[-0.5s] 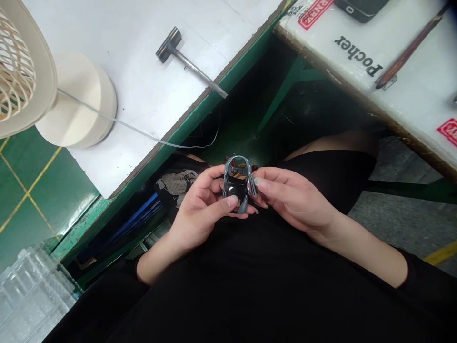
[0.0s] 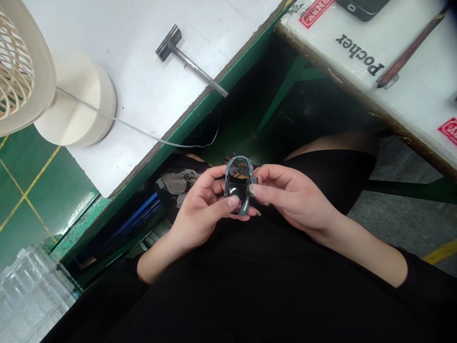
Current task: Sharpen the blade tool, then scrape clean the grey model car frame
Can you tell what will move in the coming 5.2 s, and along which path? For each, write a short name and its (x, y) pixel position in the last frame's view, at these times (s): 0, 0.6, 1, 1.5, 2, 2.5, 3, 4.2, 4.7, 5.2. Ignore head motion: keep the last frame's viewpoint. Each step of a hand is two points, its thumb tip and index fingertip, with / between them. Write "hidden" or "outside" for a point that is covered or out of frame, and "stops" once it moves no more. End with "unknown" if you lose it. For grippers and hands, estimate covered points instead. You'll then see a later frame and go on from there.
grey model car frame: (239, 185) (238, 187) (238, 186) (236, 181) (236, 182) (235, 187) (236, 190) (238, 195) (240, 196) (246, 191)
left hand: (241, 198)/(235, 170) (239, 197)/(237, 170) (240, 200)/(236, 171) (241, 202)/(233, 171) (241, 205)/(235, 173) (239, 201)/(234, 171) (238, 202)/(238, 173) (240, 211)/(231, 193) (235, 191)/(230, 184) (238, 197)/(238, 188)
right hand: (247, 191)/(259, 193) (247, 187)/(254, 193) (242, 190)/(252, 190) (236, 197)/(248, 193) (234, 197)/(242, 195) (239, 188)/(242, 185) (240, 189)/(242, 183) (250, 198)/(251, 198) (254, 189)/(256, 194) (262, 178)/(262, 181)

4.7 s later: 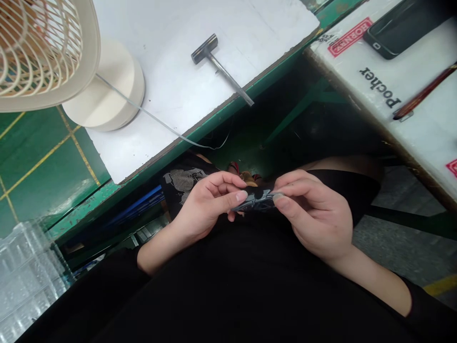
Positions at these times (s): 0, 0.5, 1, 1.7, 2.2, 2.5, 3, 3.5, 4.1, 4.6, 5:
grey model car frame: (256, 200) (262, 196) (263, 196) (262, 193) (261, 194) (256, 195) (258, 195) (267, 190) (276, 201) (266, 193) (263, 194)
left hand: (252, 194)/(245, 187) (255, 200)/(254, 192) (255, 203)/(253, 190) (252, 196)/(251, 187) (252, 195)/(251, 187) (249, 186)/(251, 184) (255, 191)/(249, 185) (261, 212)/(257, 189) (260, 222)/(262, 211) (264, 218)/(262, 190) (259, 215)/(258, 190)
right hand: (271, 195)/(273, 200) (278, 186)/(278, 189) (278, 185)/(279, 191) (277, 185)/(279, 194) (275, 186)/(277, 194) (274, 186)/(275, 194) (272, 185)/(273, 189) (253, 200)/(259, 166) (249, 216)/(260, 180) (276, 186)/(270, 190) (274, 193)/(269, 192)

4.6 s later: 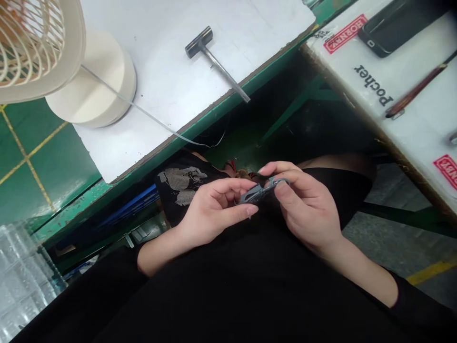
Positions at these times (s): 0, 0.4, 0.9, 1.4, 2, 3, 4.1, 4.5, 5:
grey model car frame: (263, 191) (260, 193) (259, 217) (260, 221) (261, 219) (258, 220) (257, 220) (259, 216) (257, 215)
left hand: (261, 216)/(258, 188) (255, 214)/(255, 188) (255, 254)/(249, 219) (254, 254)/(250, 224) (254, 248)/(245, 215) (248, 232)/(241, 216) (247, 233)/(241, 218) (240, 230)/(238, 219) (240, 221)/(240, 214)
right hand: (273, 184)/(266, 188) (270, 191)/(266, 190) (264, 226)/(260, 229) (268, 225)/(259, 236) (269, 227)/(262, 235) (261, 227)/(260, 239) (266, 226)/(259, 236) (264, 224)/(260, 231) (262, 223)/(258, 233)

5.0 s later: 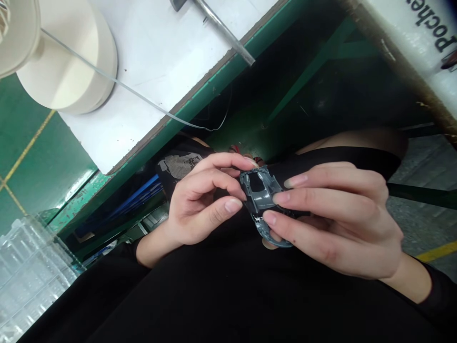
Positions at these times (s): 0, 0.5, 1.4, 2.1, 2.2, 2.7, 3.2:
grey model car frame: (265, 203) (274, 199) (271, 202) (270, 206) stops
left hand: (245, 211)/(245, 202) (250, 221)/(246, 199) (256, 236)/(251, 206) (255, 229)/(252, 212) (255, 232)/(251, 214) (256, 239)/(250, 215) (252, 244)/(251, 216)
right hand: (270, 211)/(266, 222) (279, 206)/(274, 215) (280, 212)/(274, 219) (284, 218)/(277, 227) (284, 216)/(276, 228) (283, 214)/(275, 230) (283, 215)/(276, 235)

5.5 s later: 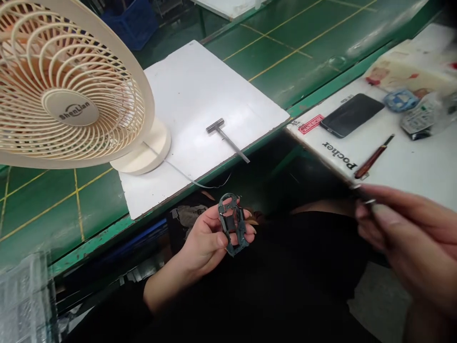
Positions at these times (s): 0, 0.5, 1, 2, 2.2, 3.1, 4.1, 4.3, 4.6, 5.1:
grey model car frame: (233, 224) (232, 229) (229, 222) (252, 241) (252, 244) (240, 223) (235, 231) (236, 232) (238, 230) (240, 228)
blade tool with dark handle and metal collar: hidden (273, 230) (286, 228) (260, 225) (262, 231) (280, 221) (266, 235) (264, 234) (277, 240) (273, 225)
left hand: (228, 240)/(239, 207) (230, 242)/(231, 206) (223, 225)/(230, 215) (249, 273)/(249, 253) (250, 276)/(247, 258) (248, 254)/(244, 224) (242, 258)/(241, 215) (243, 260)/(241, 219) (245, 261)/(245, 221) (245, 255)/(245, 222)

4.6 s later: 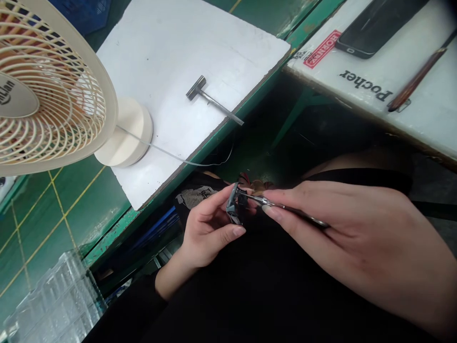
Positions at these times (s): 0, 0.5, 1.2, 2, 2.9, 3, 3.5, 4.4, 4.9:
grey model car frame: (236, 204) (239, 201) (242, 198) (239, 202) (245, 199) (247, 200) (247, 203) (236, 193) (238, 190)
blade tool with dark handle and metal collar: (282, 207) (276, 190) (266, 186) (273, 188) (268, 190) (268, 190) (264, 192) (438, 69) (439, 71)
left hand: (248, 235)/(242, 192) (248, 229)/(244, 193) (252, 222)/(247, 190) (249, 219)/(241, 185) (254, 223)/(245, 183) (256, 225)/(246, 184) (255, 231)/(245, 187) (241, 207)/(232, 178) (243, 203)/(235, 179)
right hand: (270, 207)/(256, 207) (279, 197)/(254, 195) (283, 193)/(266, 189) (282, 193)/(263, 184) (283, 194)/(267, 186) (285, 193)/(268, 187) (282, 196)/(268, 188) (397, 74)/(419, 67) (404, 82)/(433, 68)

